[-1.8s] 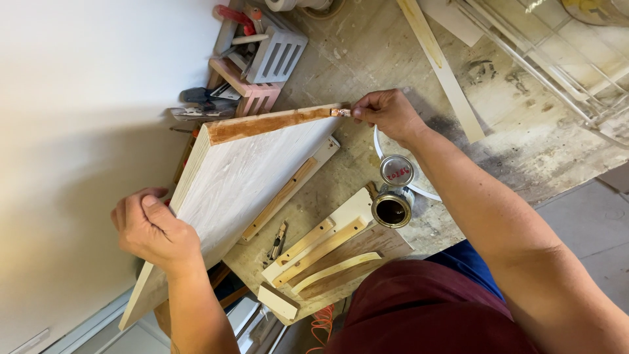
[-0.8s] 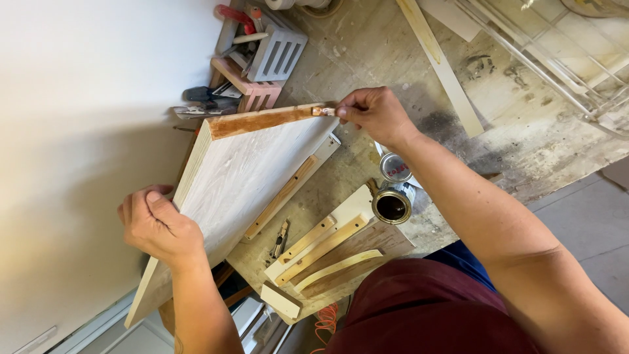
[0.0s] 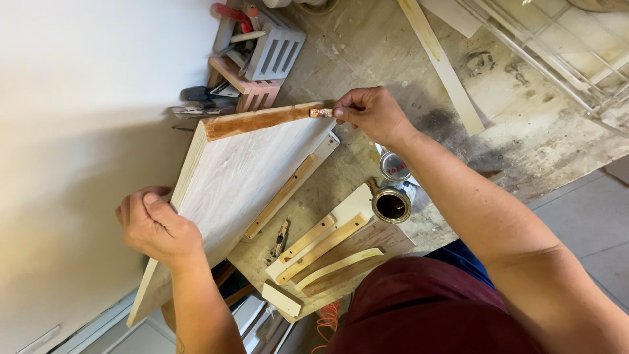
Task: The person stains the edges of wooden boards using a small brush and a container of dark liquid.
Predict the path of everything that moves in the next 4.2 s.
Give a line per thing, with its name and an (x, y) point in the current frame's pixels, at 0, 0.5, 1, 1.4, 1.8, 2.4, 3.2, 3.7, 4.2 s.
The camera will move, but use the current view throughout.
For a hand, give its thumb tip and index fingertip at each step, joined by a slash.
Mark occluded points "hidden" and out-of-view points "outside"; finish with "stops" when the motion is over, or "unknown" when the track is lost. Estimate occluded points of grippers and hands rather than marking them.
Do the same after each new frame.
light wood-grain board: (238, 189) (236, 189) (236, 190) (236, 188) (248, 182) (259, 181) (250, 181) stops
small wooden brush: (323, 113) (336, 110) (346, 107) (355, 105) (358, 102) (353, 97) (350, 107) (350, 101) (358, 99)
right hand: (336, 113)/(336, 112) (349, 111)/(348, 109) (358, 108)/(359, 106) (369, 104)/(368, 107) (365, 102)/(367, 109) (364, 100)/(363, 101) (363, 106)/(362, 108) (361, 102)/(359, 105) (373, 99)/(371, 104)

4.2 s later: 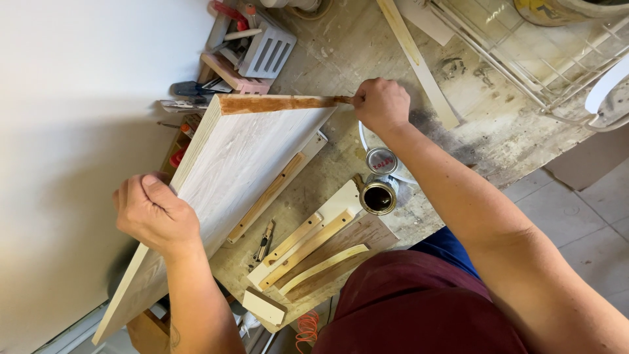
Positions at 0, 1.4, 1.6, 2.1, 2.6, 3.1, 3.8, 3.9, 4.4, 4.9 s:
light wood-grain board: (232, 182) (201, 194) stops
small wooden brush: (345, 99) (352, 146) (320, 94) (303, 91) (310, 87) (313, 86) (319, 92) (321, 94) (318, 90) (328, 76)
left hand: (141, 181)/(163, 188) (346, 151)/(348, 147) (306, 70)/(313, 80) (303, 76)/(296, 78) (316, 69)/(300, 73) (314, 70)/(301, 72) (318, 75)/(308, 80) (321, 72)/(310, 77) (319, 74)/(317, 76) (326, 61)/(320, 63)
right hand: (359, 100)/(358, 104) (345, 157)/(349, 152) (392, 108)/(392, 111) (398, 111)/(404, 113) (398, 112)/(405, 115) (400, 111)/(406, 114) (400, 112)/(405, 115) (401, 112)/(406, 116) (400, 111)/(401, 109) (322, 170)/(321, 130)

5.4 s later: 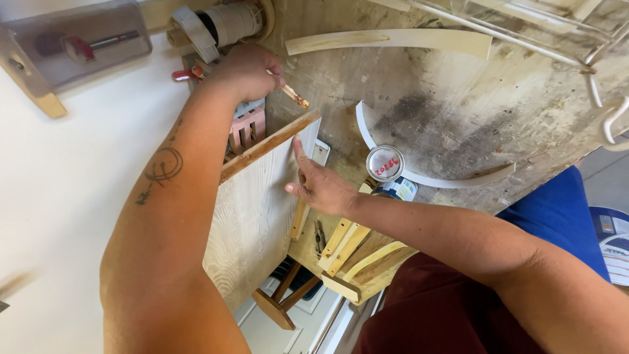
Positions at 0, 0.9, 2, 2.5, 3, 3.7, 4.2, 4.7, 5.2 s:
light wood-grain board: (252, 208) (267, 208) (269, 205) (271, 204) (271, 206) (270, 203) (264, 206) (264, 205) (257, 207)
small wooden brush: (293, 95) (302, 113) (303, 106) (304, 103) (307, 110) (306, 100) (301, 111) (298, 111) (286, 114)
left hand: (284, 85)/(282, 84) (290, 96)/(286, 93) (295, 95)/(287, 86) (287, 88)/(284, 89) (296, 98)/(290, 91) (292, 89)/(290, 90) (281, 100)/(297, 102) (284, 99)/(297, 99) (260, 99)/(281, 103)
right hand: (285, 188)/(297, 138) (304, 163)/(322, 121) (307, 145)/(309, 136) (307, 145)/(309, 138) (308, 144)/(309, 135) stops

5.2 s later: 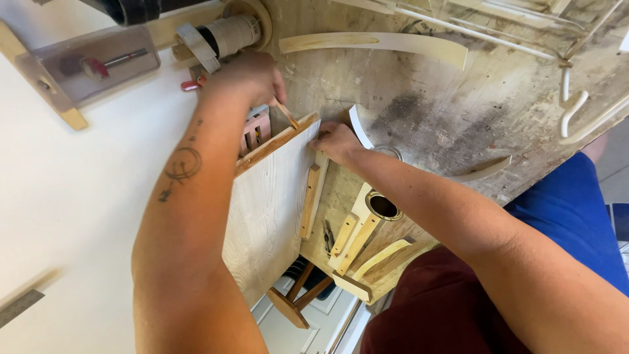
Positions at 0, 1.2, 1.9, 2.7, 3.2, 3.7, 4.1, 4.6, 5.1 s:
light wood-grain board: (265, 206) (249, 224) (285, 198) stops
small wooden brush: (287, 115) (214, 173) (352, 219) (283, 284) (272, 310) (258, 344) (311, 113) stops
left hand: (261, 102)/(282, 105) (176, 167)/(209, 167) (338, 217)/(341, 222) (279, 281)/(279, 284) unknown
right hand: (311, 143)/(314, 132) (311, 143)/(318, 129) (357, 125)/(352, 116) (418, 93)/(422, 84) (415, 91)/(420, 83) (411, 96)/(412, 82) (415, 73)/(421, 85) (412, 79)/(416, 84) (414, 78)/(424, 88)

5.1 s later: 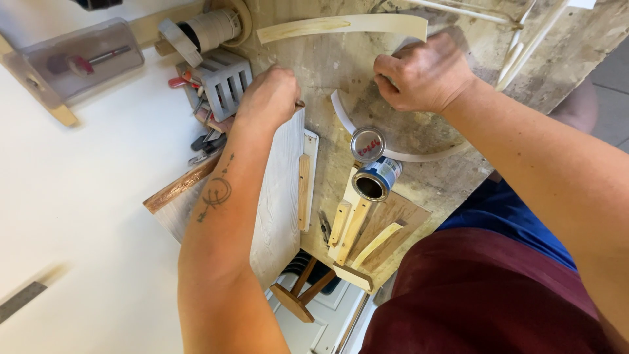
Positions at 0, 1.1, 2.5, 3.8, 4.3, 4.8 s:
left hand: (277, 100)/(283, 103) (289, 103)/(298, 109) (292, 100)/(297, 107) (289, 91)/(294, 86) (288, 88)/(294, 87) (281, 93)/(287, 93)

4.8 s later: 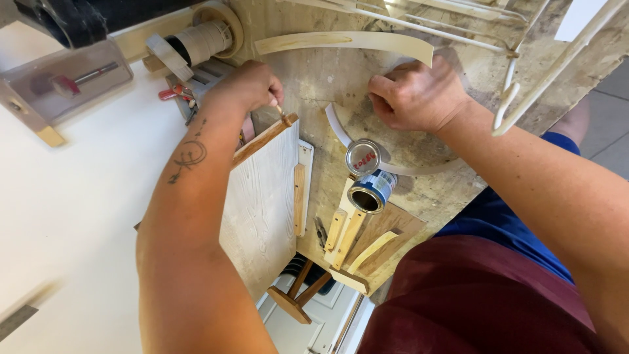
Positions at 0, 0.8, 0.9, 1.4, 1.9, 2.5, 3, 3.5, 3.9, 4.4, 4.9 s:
small wooden brush: (281, 113) (280, 115) (276, 116) (259, 125) (237, 138) (195, 162) (156, 186) (132, 207) (161, 199) (151, 214) (147, 196)
left hand: (273, 104)/(279, 104) (271, 104)/(277, 107) (266, 105)/(274, 109) (249, 114)/(256, 119) (216, 123)/(233, 130) (178, 150)/(189, 154) (135, 176)/(146, 183) (110, 194)/(123, 201) (137, 186)/(153, 196) (105, 214)/(138, 218) (107, 198)/(143, 198)
right hand: (381, 85)/(389, 92) (380, 85)/(390, 93) (380, 85)/(387, 93) (379, 83)/(386, 89) (381, 81)/(387, 86) (386, 75)/(391, 83) (386, 71)/(392, 80) (385, 71)/(391, 82) stops

